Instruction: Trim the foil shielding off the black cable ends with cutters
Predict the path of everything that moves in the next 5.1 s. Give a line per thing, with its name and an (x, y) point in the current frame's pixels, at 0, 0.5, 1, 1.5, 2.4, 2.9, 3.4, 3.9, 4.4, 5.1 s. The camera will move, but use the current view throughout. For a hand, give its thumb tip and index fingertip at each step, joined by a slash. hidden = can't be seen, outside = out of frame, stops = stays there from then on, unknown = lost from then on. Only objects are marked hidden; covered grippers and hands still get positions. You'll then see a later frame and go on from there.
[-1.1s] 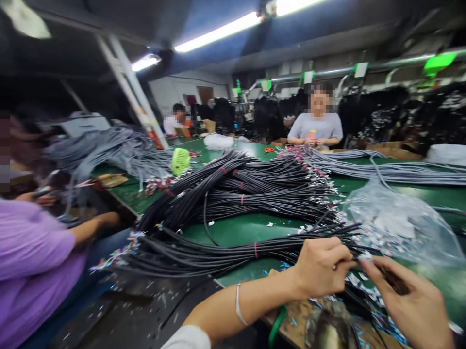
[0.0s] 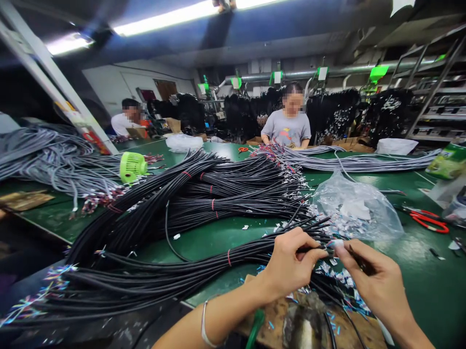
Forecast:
small black cutters: (362, 262) (352, 249) (340, 248) (355, 269) (356, 270) (356, 269) (359, 272) (364, 260) (353, 251) (381, 254)
left hand: (326, 252)/(322, 256) (333, 260)/(321, 265) (313, 247)/(314, 258) (308, 247)/(315, 253) (311, 247)/(313, 256) (315, 248)/(317, 251) (317, 245)/(320, 255) (327, 258)/(325, 258) (323, 250)/(326, 257) (322, 246)/(319, 260)
right hand: (337, 252)/(337, 258) (331, 253)/(330, 260) (334, 252)/(329, 243) (329, 256)/(321, 250) (330, 258)/(323, 250) (331, 256)/(326, 249) (335, 259)/(328, 250) (334, 253)/(339, 262) (333, 246)/(332, 253) (346, 243)/(351, 243)

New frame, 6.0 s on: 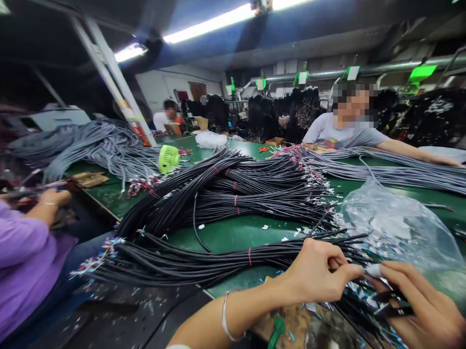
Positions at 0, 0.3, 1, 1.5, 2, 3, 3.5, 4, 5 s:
small black cutters: (393, 299) (387, 285) (446, 272) (405, 289) (413, 303) (417, 292) (438, 301) (421, 302) (420, 296)
black cable bundle with red tie: (250, 257) (254, 258) (256, 258) stops
left hand: (361, 270)/(349, 282) (357, 280)/(356, 287) (362, 272)/(349, 278) (366, 280)/(357, 284) (357, 268)/(356, 288) (361, 273)/(362, 264) (362, 270)/(365, 294) (363, 274)/(360, 302) (371, 283)/(372, 292)
right hand: (381, 284)/(371, 274) (374, 279)/(371, 282) (402, 258)/(404, 262) (375, 272)/(378, 279) (392, 282)/(382, 276) (389, 274)/(387, 279) (394, 277)/(395, 279) (386, 282)/(380, 286) (379, 280)/(370, 282)

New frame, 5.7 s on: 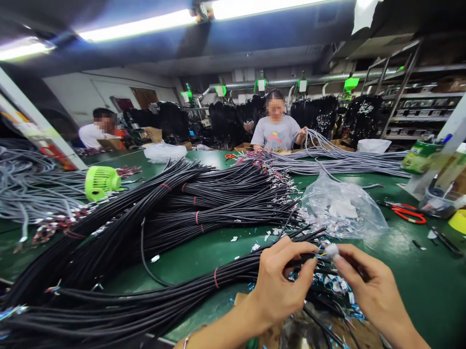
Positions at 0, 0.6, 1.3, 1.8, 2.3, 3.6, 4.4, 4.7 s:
small black cutters: (358, 270) (351, 277) (351, 275) (354, 278) (363, 272) (378, 255) (351, 260) (369, 260)
left hand: (312, 260)/(317, 253) (311, 260)/(314, 260) (311, 260)/(317, 255) (309, 254)/(313, 261) (318, 250)/(311, 278) (316, 254)/(314, 285) (319, 260)/(319, 287) (315, 248)/(310, 278)
right hand: (331, 257)/(325, 255) (325, 266)/(315, 255) (325, 263)/(314, 253) (327, 262)/(320, 251) (336, 260)/(333, 251) (346, 245)/(348, 247) (323, 260)/(330, 264) (337, 251)/(339, 247)

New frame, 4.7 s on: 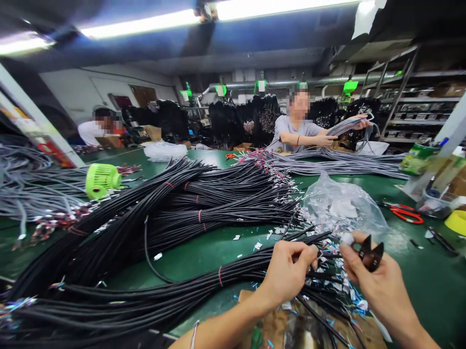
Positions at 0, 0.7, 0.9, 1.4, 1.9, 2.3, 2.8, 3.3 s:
small black cutters: (370, 255) (351, 262) (370, 249) (362, 270) (349, 252) (365, 265) (366, 272) (355, 239)
left hand: (319, 244)/(313, 272) (323, 253)/(320, 279) (321, 249)/(316, 279) (317, 250)/(317, 276) (331, 267)/(328, 285) (324, 250)/(310, 281) (325, 254)/(313, 282) (322, 263)/(323, 269)
right hand: (340, 246)/(341, 243) (335, 260)/(332, 264) (371, 256)/(357, 240) (332, 258)/(332, 262) (337, 265)/(336, 269) (334, 263)/(321, 245) (332, 261)/(327, 248) (346, 238)/(337, 226)

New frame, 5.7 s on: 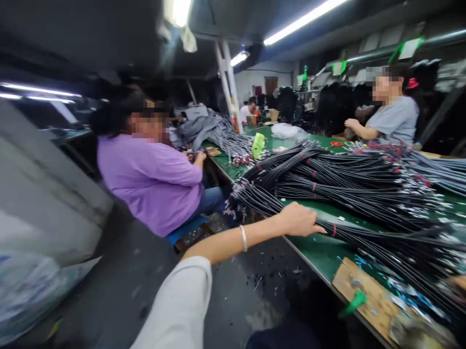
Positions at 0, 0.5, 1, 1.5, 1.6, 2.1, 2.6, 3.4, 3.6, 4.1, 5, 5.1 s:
black cable bundle with red tie: (333, 231) (326, 231) (327, 245) (325, 243) (327, 243) (343, 242) (370, 248) (361, 246) (363, 247) (358, 246) stops
left hand: (326, 232)/(311, 223) (323, 216)/(305, 218) (438, 308)/(412, 276) (427, 249)/(417, 250) (422, 238)/(416, 240) outside outside outside outside outside outside outside

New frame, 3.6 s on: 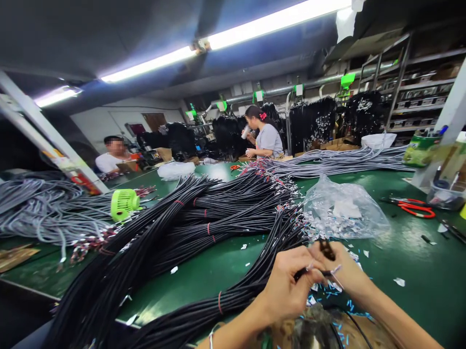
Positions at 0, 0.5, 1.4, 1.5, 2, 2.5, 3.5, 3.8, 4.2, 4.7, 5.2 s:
small black cutters: (327, 250) (338, 255) (360, 268) (352, 265) (339, 260) (344, 267) (348, 317) (357, 286) (361, 262) (349, 263) (368, 241)
black cable bundle with red tie: (220, 303) (214, 307) (215, 307) (214, 306) (213, 306) (215, 305) (224, 297) (227, 296) (217, 299) (215, 304) (213, 306)
left hand: (323, 267)/(326, 285) (311, 257)/(314, 280) (306, 252)/(310, 268) (305, 251)/(308, 261) (301, 253)/(304, 256) (300, 255)/(307, 252) (305, 282)/(315, 293) (313, 286)/(321, 299) (306, 263)/(314, 259) (309, 257)/(317, 256) (315, 260)/(317, 247)
right hand: (307, 245)/(320, 266) (316, 252)/(322, 271) (325, 255)/(323, 255) (323, 253)/(322, 246) (321, 259)/(311, 242) (318, 259)/(311, 250) (348, 289)/(341, 308) (335, 294)/(340, 306) (328, 261)/(334, 278) (323, 257)/(325, 243) (340, 233)/(349, 247)

